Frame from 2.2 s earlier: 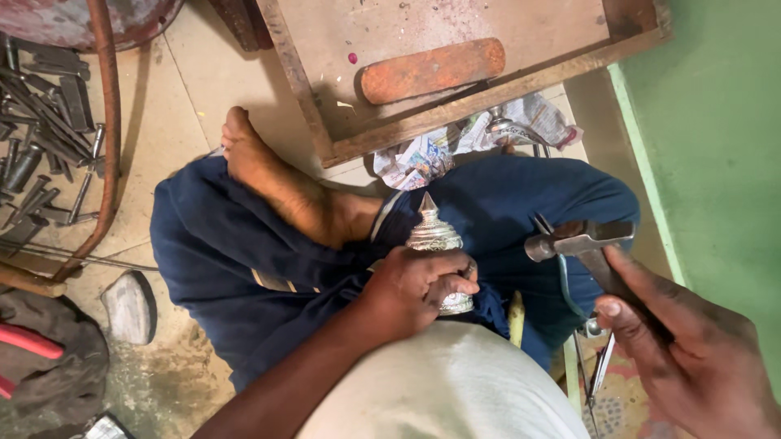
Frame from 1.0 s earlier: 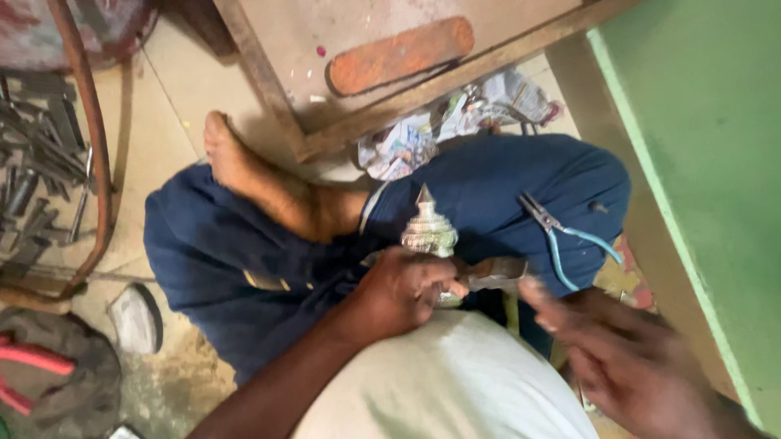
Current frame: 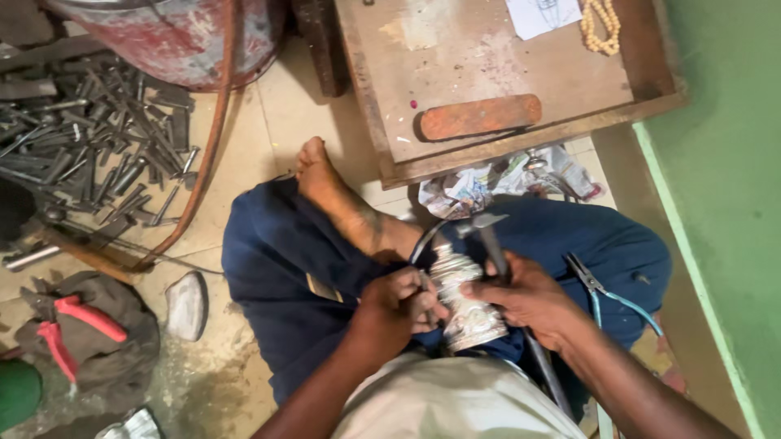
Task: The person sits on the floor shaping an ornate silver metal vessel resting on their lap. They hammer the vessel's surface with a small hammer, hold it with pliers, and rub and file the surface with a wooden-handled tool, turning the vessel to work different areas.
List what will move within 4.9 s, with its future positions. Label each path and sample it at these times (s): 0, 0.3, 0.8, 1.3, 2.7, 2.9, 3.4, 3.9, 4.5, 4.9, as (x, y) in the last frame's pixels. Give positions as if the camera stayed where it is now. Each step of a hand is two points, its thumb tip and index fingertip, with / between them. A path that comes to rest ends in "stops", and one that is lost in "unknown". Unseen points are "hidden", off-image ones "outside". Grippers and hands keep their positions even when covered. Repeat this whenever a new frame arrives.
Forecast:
ornate silver vessel: (464, 302) (457, 304) (459, 296) (458, 275) (452, 285) stops
small hammer: (500, 268) (491, 271) (498, 264) (593, 291) (559, 341) (549, 343) (545, 343) (546, 341) (561, 361) (561, 349)
thin metal punch: (422, 282) (410, 279) (443, 278) (484, 275) (490, 324) (488, 325) (478, 324) hidden hidden hidden
left hand: (428, 298)/(430, 300) (413, 288)/(415, 294) (428, 250)/(430, 245) (482, 288)/(484, 289) (462, 319)/(491, 319) (460, 322)/(485, 322) (461, 324)/(479, 326) (460, 323)/(479, 321) (454, 326)/(476, 321) (462, 331)/(483, 324)
right hand: (465, 288)/(484, 273) (460, 285)/(467, 279) (470, 285)/(484, 276) (589, 320)/(583, 295) (599, 395)/(590, 362) (589, 396)/(581, 357) (581, 392)/(572, 352) (582, 395)/(575, 361) (576, 406)/(558, 356) (586, 401)/(580, 363)

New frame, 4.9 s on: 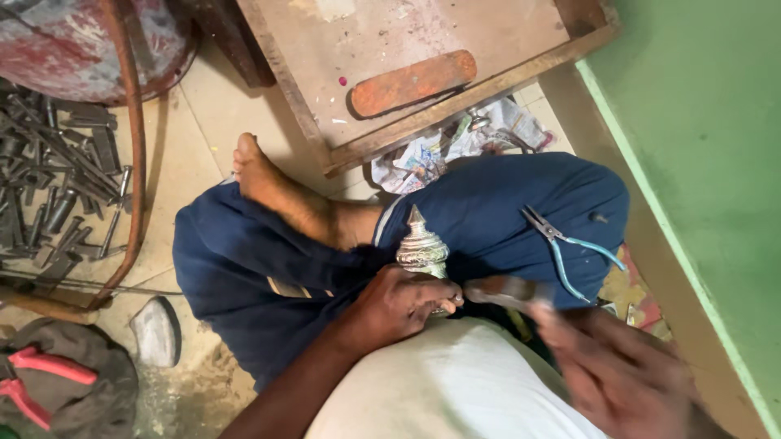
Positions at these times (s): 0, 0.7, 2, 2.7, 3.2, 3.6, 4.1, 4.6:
ornate silver vessel: (423, 260) (424, 261) (423, 262) (423, 262) (423, 268) (423, 274) stops
small hammer: (531, 305) (515, 304) (501, 313) (502, 311) (580, 283) (545, 312) (548, 313) (570, 387)
thin metal punch: hidden hidden hidden hidden hidden (321, 290) (313, 306) (304, 326)
left hand: (437, 304)/(455, 294) (433, 304)/(452, 299) (425, 310)/(445, 304) (427, 309)/(447, 304) (409, 294)/(428, 283) (305, 295)/(302, 289) (402, 307)/(394, 229) (442, 336)/(433, 232)
right hand: (561, 350)/(549, 316) (555, 348)/(537, 311) (541, 352)/(522, 315) (538, 344)/(517, 308) (587, 307)/(585, 269) (552, 343)/(555, 309) (550, 350)/(567, 308) (556, 392)/(563, 377)

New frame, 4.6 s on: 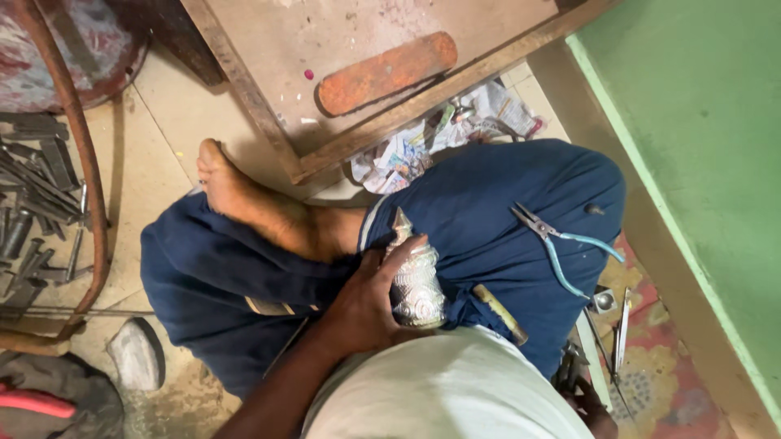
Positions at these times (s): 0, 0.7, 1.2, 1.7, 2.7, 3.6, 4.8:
ornate silver vessel: (414, 278) (378, 307) (376, 303) (332, 306) (436, 248) (491, 216) (473, 236)
left hand: (436, 341)/(422, 232) (399, 362)/(346, 275) (397, 361)/(344, 275) (365, 369)/(292, 275) (463, 308)/(420, 203) (543, 260)/(495, 158) (506, 304)/(505, 216)
right hand: (555, 376)/(561, 360) (486, 338)/(457, 308) (481, 319)/(444, 300) (473, 326)/(464, 311) (524, 282)/(518, 273) (584, 273)/(573, 256) (539, 290)/(535, 273)

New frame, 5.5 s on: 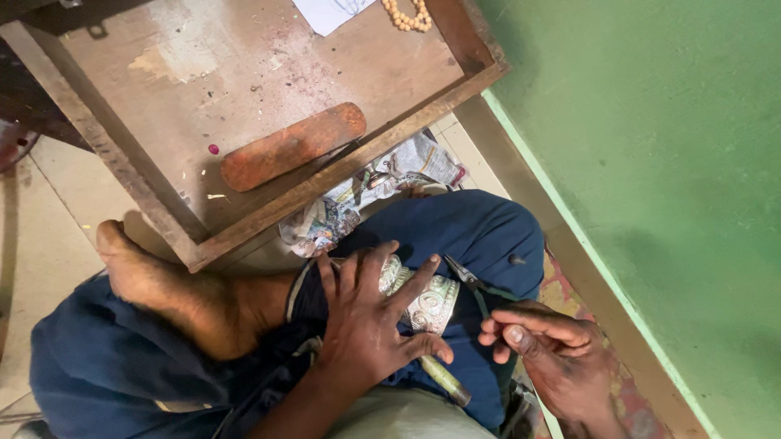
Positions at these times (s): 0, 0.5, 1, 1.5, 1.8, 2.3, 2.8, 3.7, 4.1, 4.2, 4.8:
left hand: (455, 356)/(435, 261) (451, 341)/(424, 243) (454, 339)/(423, 243) (453, 340)/(423, 249) (453, 340)/(423, 249) (454, 342)/(424, 251) (456, 344)/(430, 252) (459, 345)/(431, 257) (456, 348)/(435, 259) (444, 334)/(440, 271) (437, 310)/(442, 296)
right hand: (514, 333)/(500, 314) (509, 335)/(505, 316) (518, 317)/(503, 303) (521, 323)/(509, 305) (513, 322)/(507, 310) (505, 323)/(501, 308) (476, 318)/(471, 306) (469, 319)/(472, 278) (464, 322)/(468, 284) (464, 322)/(468, 287) (471, 322)/(469, 292)

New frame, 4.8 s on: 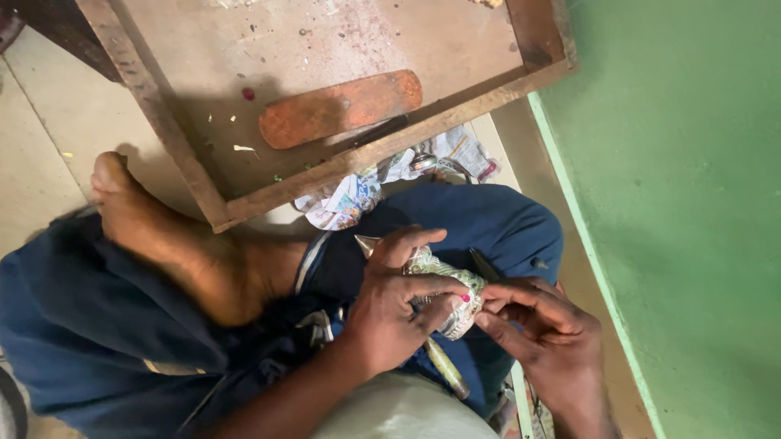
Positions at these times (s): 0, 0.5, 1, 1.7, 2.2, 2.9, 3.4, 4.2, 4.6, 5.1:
ornate silver vessel: (436, 288) (433, 288) (434, 282) (432, 277) (429, 279) (425, 281) (367, 285) (424, 292) (427, 290) (432, 285)
yellowish stick tool: (445, 368) (445, 368) (445, 368) (445, 368) (445, 368) (445, 368) (445, 368) (528, 382) (568, 350) (525, 317)
small red gemstone: (465, 296) (462, 295) (460, 289) (460, 282) (445, 282) (439, 282) (357, 276) (451, 299) (458, 293) (466, 290)
left hand: (452, 304)/(461, 291) (451, 299)/(458, 285) (461, 326)/(453, 281) (465, 322)/(453, 274) (451, 319)/(442, 279) (442, 316)/(441, 280) (375, 314)/(361, 270) (449, 339)/(439, 300) (459, 333)/(448, 294) (466, 329)/(458, 293)
right hand: (482, 321)/(486, 291) (488, 315)/(485, 295) (554, 297)/(550, 282) (557, 310)/(553, 297) (649, 354)/(647, 346) (548, 329)/(549, 324) (594, 366)/(592, 357) (504, 389)/(509, 363) (554, 349)/(590, 296) (514, 318)/(560, 282)

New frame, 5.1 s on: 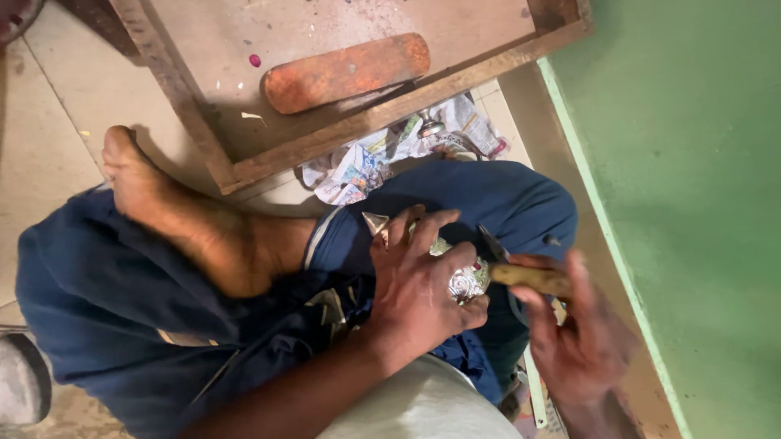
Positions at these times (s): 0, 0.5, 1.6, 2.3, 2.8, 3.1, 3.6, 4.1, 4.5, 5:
yellowish stick tool: (535, 279) (512, 278) (506, 256) (510, 262) (511, 263) (510, 266) (513, 270) (588, 281) (531, 287) (543, 295)
small red gemstone: (476, 265) hidden (467, 276) (465, 275) (468, 276) stops
left hand: (477, 304)/(468, 268) (474, 311)/(468, 266) (465, 310)/(457, 263) (464, 313)/(457, 266) (465, 315)/(458, 268) stops
right hand: (525, 290)/(573, 250) (502, 292)/(537, 264) (484, 293)/(470, 262) (474, 296)/(473, 270) (473, 291)/(475, 269) (473, 293)/(476, 274) (475, 295)/(480, 276) (573, 298)/(651, 247) (513, 306)/(574, 267) (515, 309)/(586, 275)

